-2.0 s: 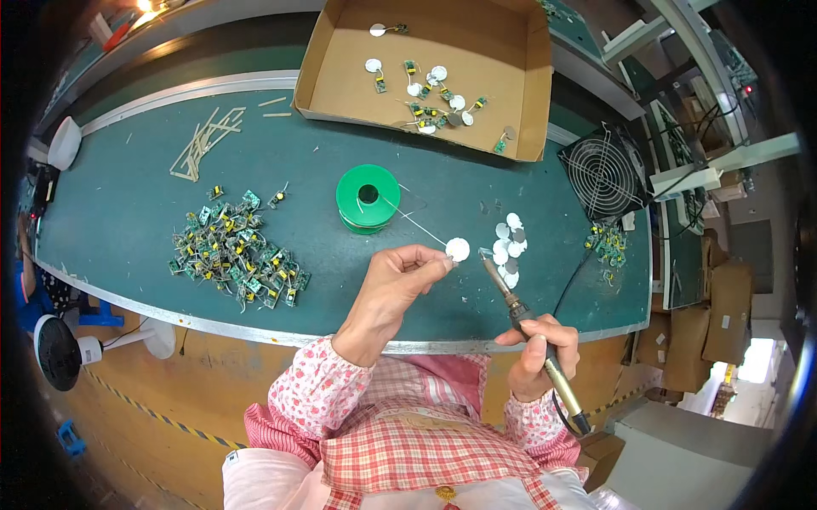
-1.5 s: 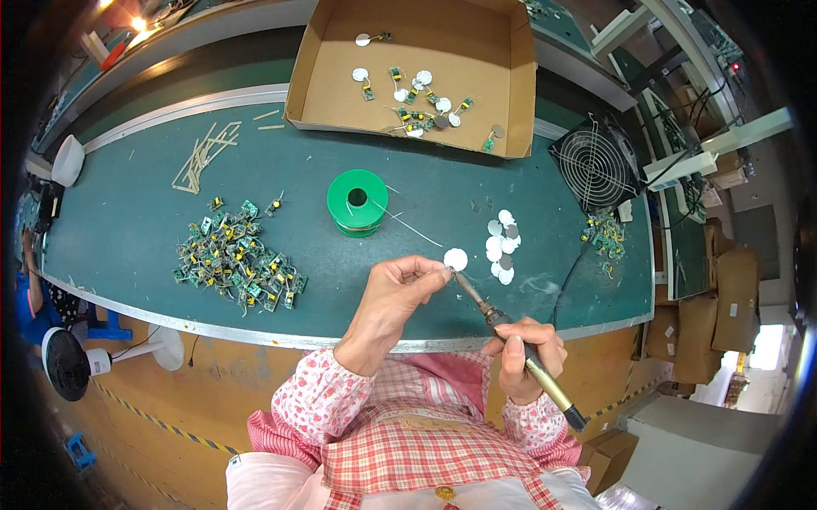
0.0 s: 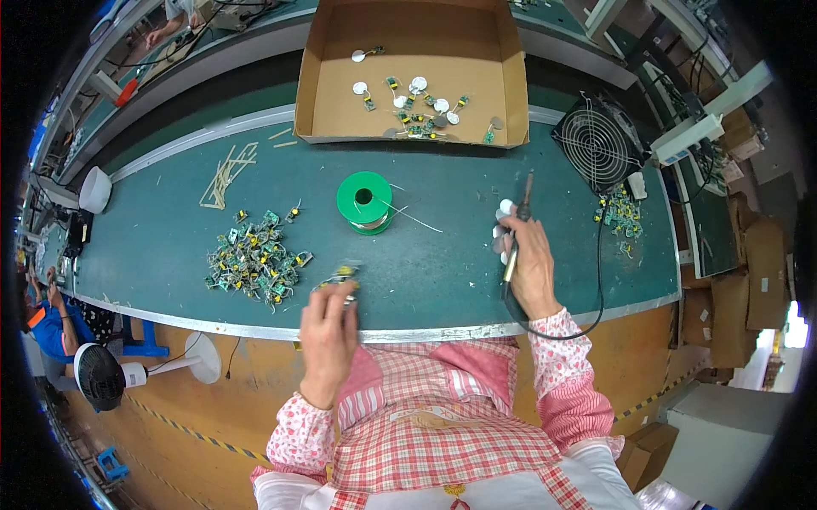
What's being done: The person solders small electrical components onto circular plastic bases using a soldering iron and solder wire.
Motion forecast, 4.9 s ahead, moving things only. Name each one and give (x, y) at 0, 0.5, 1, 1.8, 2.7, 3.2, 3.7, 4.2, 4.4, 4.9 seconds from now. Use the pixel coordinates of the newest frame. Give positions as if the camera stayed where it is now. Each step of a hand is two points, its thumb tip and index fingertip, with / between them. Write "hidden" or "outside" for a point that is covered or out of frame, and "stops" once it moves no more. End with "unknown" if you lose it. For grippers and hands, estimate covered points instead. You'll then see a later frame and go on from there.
soldering iron: (517, 236) (526, 271) (526, 305) (540, 295) (538, 297) (538, 298) (509, 255) (516, 277) (525, 282) (525, 283)
white round disc: hidden hidden hidden (484, 252) (484, 252) (484, 252) (479, 254) (478, 276) (481, 280) (481, 286)
small green circuit board: hidden hidden (494, 279) (488, 286) (493, 320) (492, 313) (437, 301) (435, 300) (442, 301) hidden
left hand: (349, 305)/(346, 280) (409, 308)/(409, 294) (476, 288)/(483, 269) (479, 289)/(483, 272) (488, 306)/(495, 303) (493, 320)/(497, 302) (457, 293)/(458, 292) (453, 286)/(450, 287) (463, 286)/(459, 286) (468, 288)/(465, 285)
right hand: (510, 235)/(508, 221) (512, 262)/(513, 247) (493, 291)/(504, 279) (501, 299)/(519, 284) (497, 313)/(515, 296) (506, 305)/(516, 299) (485, 261)/(495, 246) (485, 278)/(498, 268) (491, 281)/(505, 269) (492, 286)/(502, 277)

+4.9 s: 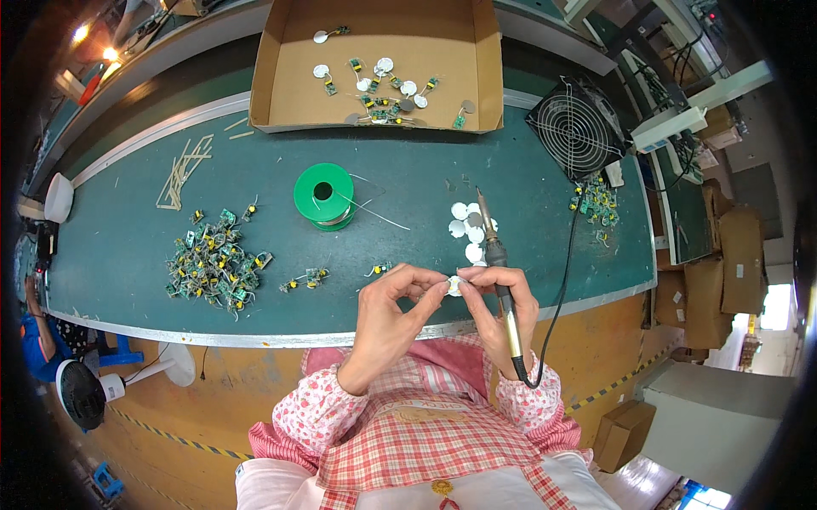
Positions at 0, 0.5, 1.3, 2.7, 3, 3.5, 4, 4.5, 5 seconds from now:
soldering iron: (500, 280) (501, 283) (501, 303) (488, 268) (490, 271) (486, 271) (508, 293) (483, 297) (524, 286)
white round disc: (454, 286) (454, 292) (424, 240) (449, 271) (454, 275) (448, 275) (418, 231) (425, 250) (433, 272)
small green circuit board: hidden hidden hidden (413, 283) (416, 285) (415, 285) (388, 251) (392, 268) (398, 286)
left hand: (440, 286)/(437, 283) (439, 290)/(441, 283) (413, 239)/(417, 239) (434, 286)/(434, 283) (435, 290)/(429, 284) (434, 287)/(430, 278) (415, 247)/(414, 244) unknown
right hand: (466, 283)/(477, 275) (466, 288)/(476, 281) (489, 299)/(486, 284) (462, 271)/(474, 251) (462, 273)/(473, 255) (456, 275)/(463, 255) (497, 282)/(498, 274) (477, 293)/(475, 286) (521, 275)/(515, 269)

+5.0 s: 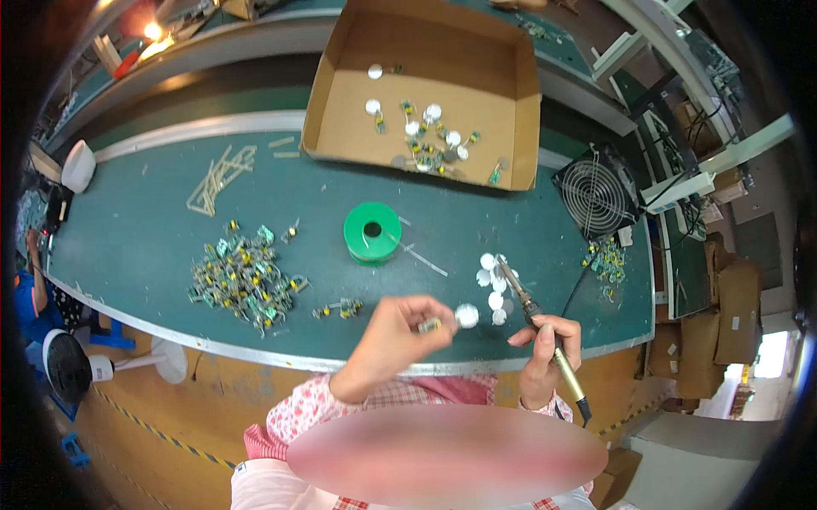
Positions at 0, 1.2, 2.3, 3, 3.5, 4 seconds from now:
soldering iron: (543, 334) (535, 276) (515, 340) (521, 334) (524, 348) (507, 303)
green solder wire spool: (373, 232) (354, 216) (352, 224) stops
small green circuit board: hidden (416, 307) (462, 323) (480, 340) (474, 354) (451, 332)
left hand: (452, 319)/(452, 313) (365, 228)/(342, 189) (459, 327)/(457, 307) (472, 347)/(478, 326) (487, 360)/(487, 338) (466, 333)/(466, 327)
right hand: (541, 325)/(535, 318) (518, 284)/(525, 276) (475, 344)/(501, 330) (491, 347)/(509, 338) (493, 351)/(513, 338) (493, 306)/(503, 299)

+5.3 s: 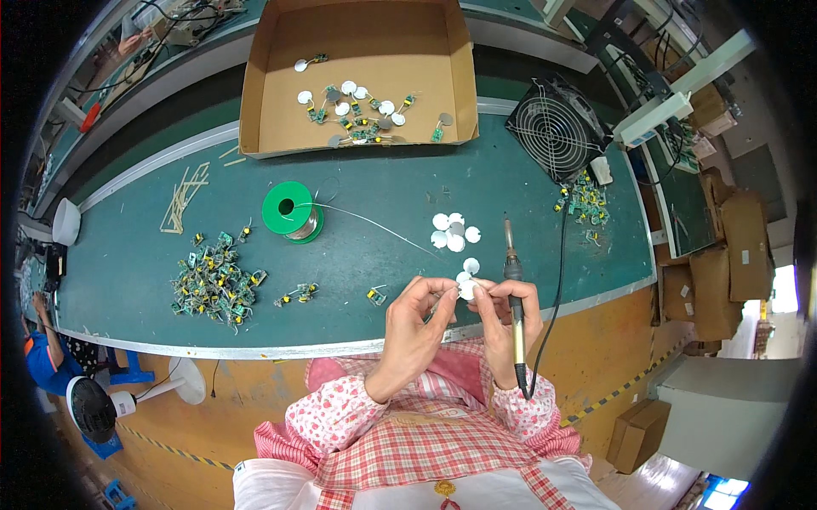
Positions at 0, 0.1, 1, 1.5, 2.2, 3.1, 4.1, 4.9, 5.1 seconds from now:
soldering iron: (516, 300) (513, 298) (510, 331) (525, 317) (515, 332) (512, 330) (518, 335) (509, 284) (507, 287)
white round disc: (468, 289) (466, 289) (461, 279) (458, 273) (458, 267) (459, 268) (457, 271) (475, 287) (473, 290)
right hand: (477, 291)/(492, 287) (476, 291)/(489, 285) (505, 325)/(503, 313) (514, 309)/(513, 294) (511, 324)/(513, 318) (508, 323)/(510, 319) (501, 324)/(506, 317) (482, 289)/(499, 270) (482, 292)/(497, 272)

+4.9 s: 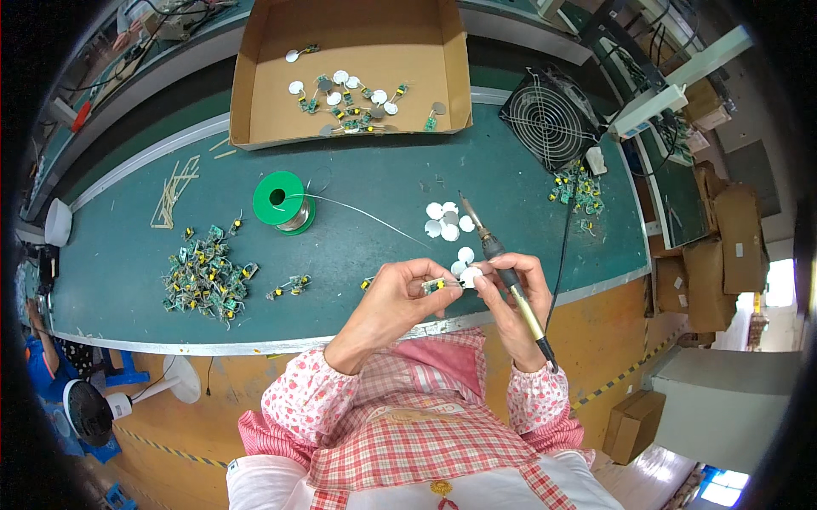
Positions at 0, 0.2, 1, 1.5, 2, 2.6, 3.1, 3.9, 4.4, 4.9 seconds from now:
soldering iron: (506, 274) (504, 277) (519, 281) (512, 319) (505, 326) (544, 310) (483, 303) (526, 293) (498, 307) (465, 291)
small green circuit board: (433, 286) (432, 288) (417, 278) (414, 267) (414, 268) hidden hidden hidden hidden hidden
white round disc: (471, 277) (469, 280) (449, 265) (445, 249) (445, 252) hidden hidden hidden hidden hidden
small green circuit board: (368, 283) (368, 283) (368, 283) (368, 283) (368, 283) (368, 283) (396, 294) (438, 304) (448, 313) (398, 307)
left hand: (455, 287)/(453, 289) (454, 293)/(450, 290) (441, 280)/(440, 279) (440, 263)/(440, 262) (439, 264)/(441, 264) (417, 168)/(405, 137) (402, 304)/(393, 280) (437, 315)/(442, 289) (445, 322)/(445, 300) (408, 306)/(409, 299)
right hand: (478, 279)/(495, 260) (478, 282)/(493, 262) (500, 276)/(508, 261) (512, 309)/(512, 307) (504, 318)/(505, 314) (548, 298)/(543, 294) (458, 299)/(465, 288) (479, 293)/(502, 279) (466, 307)/(479, 300) (446, 297)/(455, 282)

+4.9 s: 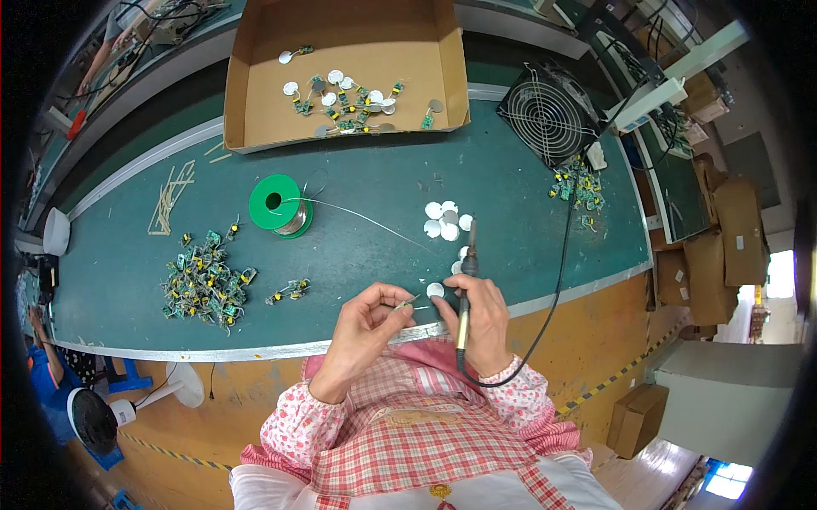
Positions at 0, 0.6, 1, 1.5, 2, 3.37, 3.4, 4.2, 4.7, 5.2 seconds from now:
soldering iron: (466, 291) (503, 296) (509, 294) (505, 299) (512, 295) (516, 315) (515, 319) (501, 325) (503, 323) (499, 282)
small green circuit board: (398, 309) (413, 313) hidden hidden hidden hidden hidden hidden hidden (440, 301)
white round disc: (435, 291) (458, 294) (462, 294) (464, 298) (445, 266) (442, 262) (440, 260) (446, 260) (442, 260) (461, 282)
left hand: (408, 308)/(409, 300) (436, 301)/(433, 298) (444, 298)/(446, 292) (447, 298)/(450, 292) (433, 269)/(436, 266) (430, 265)/(434, 262) (429, 263)/(433, 261) (433, 265)/(439, 260) (431, 262)/(436, 260) (454, 300)/(454, 297)
right hand: (446, 297)/(456, 282) (460, 291)/(481, 278) (464, 294)/(488, 279) (466, 297)/(483, 285) (495, 294)/(501, 277) (504, 303)/(505, 292) (506, 306)/(506, 296) (494, 313)/(496, 306) (501, 314)/(499, 304) (468, 283)/(486, 265)

